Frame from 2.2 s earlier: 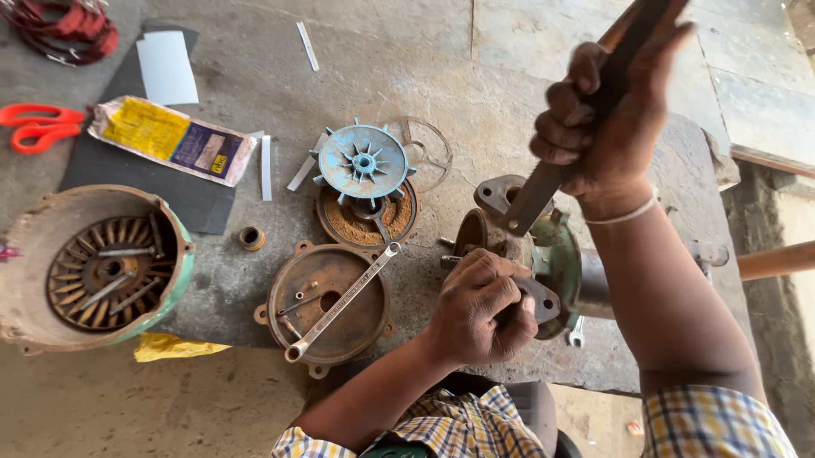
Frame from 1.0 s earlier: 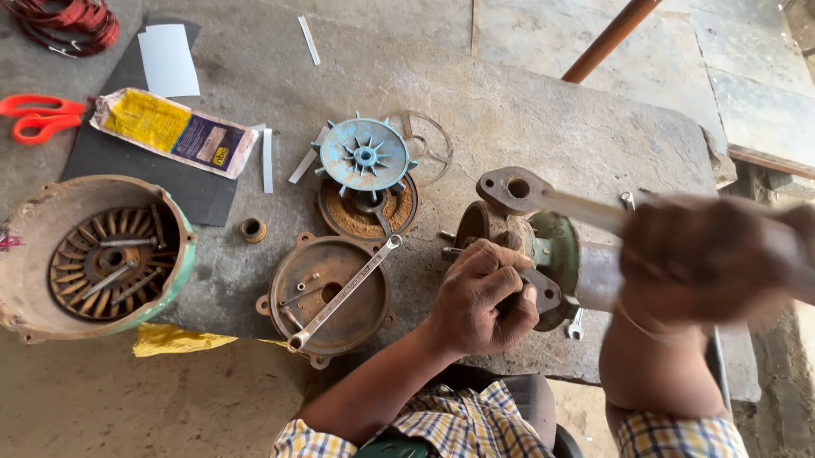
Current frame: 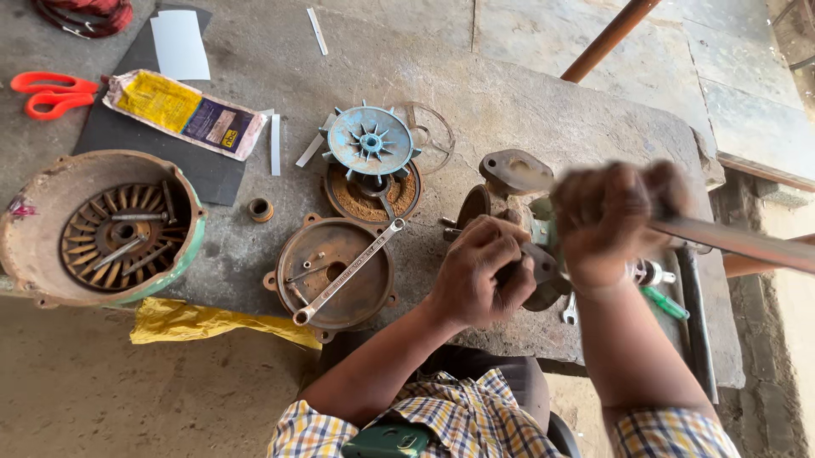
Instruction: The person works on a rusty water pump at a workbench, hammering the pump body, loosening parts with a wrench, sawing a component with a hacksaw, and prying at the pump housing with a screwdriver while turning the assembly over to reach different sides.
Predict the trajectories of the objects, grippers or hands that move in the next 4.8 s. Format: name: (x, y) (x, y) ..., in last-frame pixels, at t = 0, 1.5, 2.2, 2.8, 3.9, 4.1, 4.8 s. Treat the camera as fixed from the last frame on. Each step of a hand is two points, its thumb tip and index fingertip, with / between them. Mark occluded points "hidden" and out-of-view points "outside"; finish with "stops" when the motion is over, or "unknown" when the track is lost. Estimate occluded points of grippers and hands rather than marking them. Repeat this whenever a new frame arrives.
orange and black hacksaw blade: (643, 216) (720, 148) (621, 144) (628, 144) (740, 155) (684, 130) (758, 181)
right hand: (702, 189)/(668, 216) (717, 81)/(673, 140) (641, 78)/(630, 124) (641, 66)/(629, 111) (682, 79)/(661, 109) (673, 79)/(664, 115) (693, 93)/(686, 139)

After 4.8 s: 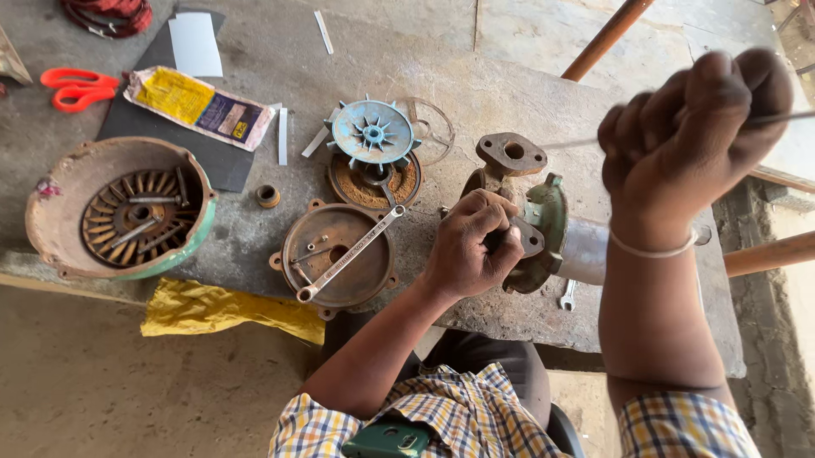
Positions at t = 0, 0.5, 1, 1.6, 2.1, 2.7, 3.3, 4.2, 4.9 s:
orange and black hacksaw blade: (713, 125) (687, 129) (671, 124) (624, 86) (519, 131) (498, 144) stops
rusty pump body with rotor: (540, 232) (540, 232) (540, 229) (545, 220) (544, 217) (558, 224) (559, 245) (549, 250) (531, 242)
left hand: (514, 228)/(498, 234) (513, 229)/(497, 235) (513, 229)/(498, 234) (512, 233)/(498, 237) (510, 232)/(497, 237) (517, 249)/(502, 254) (550, 354)/(568, 331) (491, 341)/(503, 329) (143, 244)/(145, 222)
right hand: (669, 65)/(664, 111) (689, 68)/(690, 96) (663, 80)/(647, 113) (595, 83)/(608, 104) (536, 145)/(548, 124) (580, 237)/(569, 218) (583, 193)/(562, 179) (607, 316)/(606, 320) unknown

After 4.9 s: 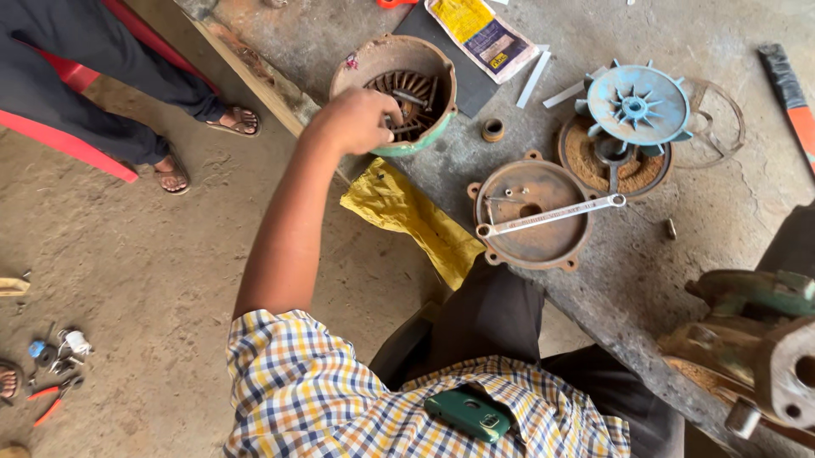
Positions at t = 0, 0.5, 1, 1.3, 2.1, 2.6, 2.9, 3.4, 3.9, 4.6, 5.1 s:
small brass shaft seal: (493, 130) (493, 130) (493, 130) (493, 130) (493, 130) (493, 130) (493, 130) (497, 136) (533, 212) (670, 450) (695, 442)
left hand: (386, 134)/(394, 117) (386, 147)/(400, 127) (463, 137)/(467, 112) (493, 159)/(502, 135) (591, 201)/(600, 166) (488, 188)/(477, 151) (485, 191)/(480, 160) (492, 137)/(502, 125) (526, 225)/(543, 196) (648, 456)/(673, 434) (670, 441)/(689, 422)

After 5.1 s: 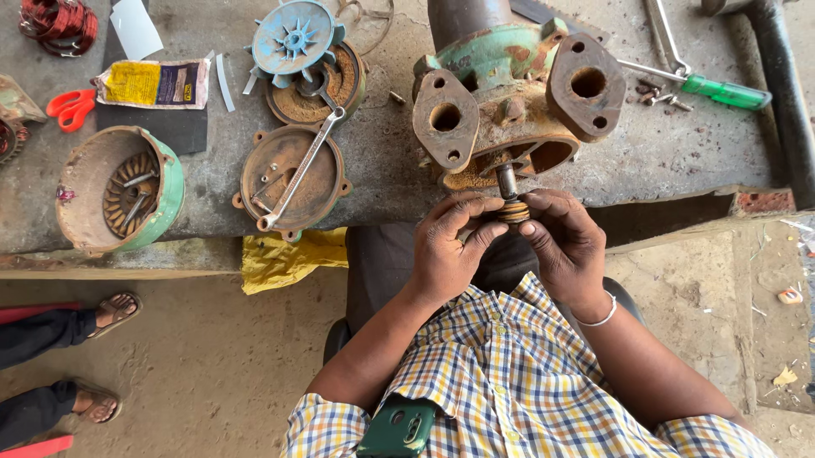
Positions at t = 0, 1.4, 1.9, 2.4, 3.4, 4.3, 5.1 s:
rusty pump body with rotor: (499, 74) (499, 74) (499, 74) (499, 74) (551, 84) (504, 109) (505, 107)
small brass shaft seal: (513, 212) (404, 164) (395, 169) hidden hidden (392, 153) (392, 153)
green-handled screwdriver: (688, 81) (764, 81) (716, 207) (660, 182) (675, 169) (645, 186) (642, 182)
left hand: (504, 228)/(500, 203) (400, 169)/(390, 148) (399, 181)/(385, 144) (430, 153)/(431, 119) outside (470, 5)/outside (476, 28)/outside
right hand: (526, 228)/(530, 203) (772, 97)/(781, 93) (711, 224)/(731, 204) (659, 191)/(666, 172) (682, 176)/(696, 174) (642, 196)/(654, 178) (639, 194)/(648, 170)

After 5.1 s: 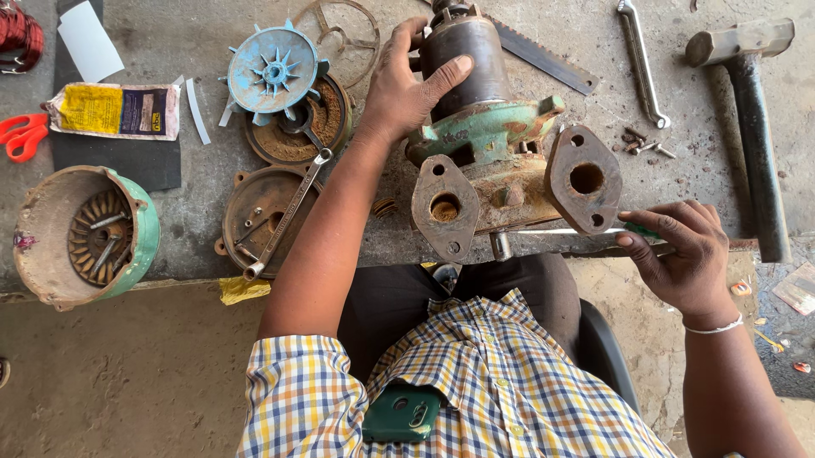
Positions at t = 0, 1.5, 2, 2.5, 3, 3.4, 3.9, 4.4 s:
rusty pump body with rotor: (490, 140) (501, 140) (508, 139) (507, 143) (502, 142) (499, 138) (495, 145) (493, 144)
green-handled screwdriver: (620, 229) (652, 246) (659, 226) (651, 219) (666, 227) (645, 223) (629, 234) (638, 228)
left hand: (465, 72)/(422, 17) (514, 77)/(468, 2) (530, 76)/outside (529, 77)/outside (508, 80)/(471, 4) (494, 81)/(459, 4) (461, 86)/(429, 21) (478, 82)/(425, 14)
right hand: (616, 237)/(625, 216) (652, 252)/(666, 238) (643, 234)/(681, 223) (637, 223)/(665, 215) (651, 224)/(676, 222) (625, 226)/(652, 218) stops

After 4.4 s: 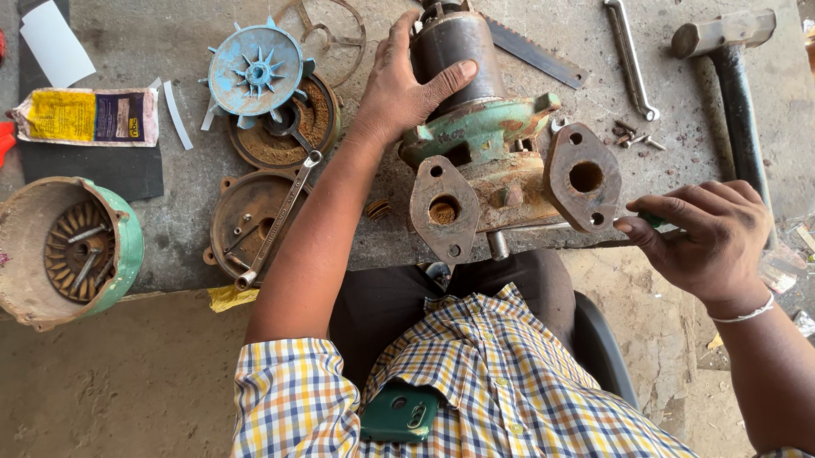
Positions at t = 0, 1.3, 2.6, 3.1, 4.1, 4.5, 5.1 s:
small brass shaft seal: (377, 209) (377, 209) (377, 209) (377, 209) (375, 206) (440, 275) (502, 264)
green-handled screwdriver: (630, 220) (617, 228) (615, 225) (625, 235) (656, 176) stops
left hand: (468, 77)/(411, 9) (424, 86)/(394, 25) (460, 83)/(411, 6) (406, 98)/(390, 38) (388, 230)/(375, 181) (436, 288)/(431, 251) (499, 282)/(489, 252)
right hand: (617, 221)/(640, 212) (604, 229)/(622, 218) (600, 229)/(617, 215) (621, 236)/(638, 227) (665, 190)/(692, 170) (558, 290)/(565, 257) (515, 279)/(519, 254)

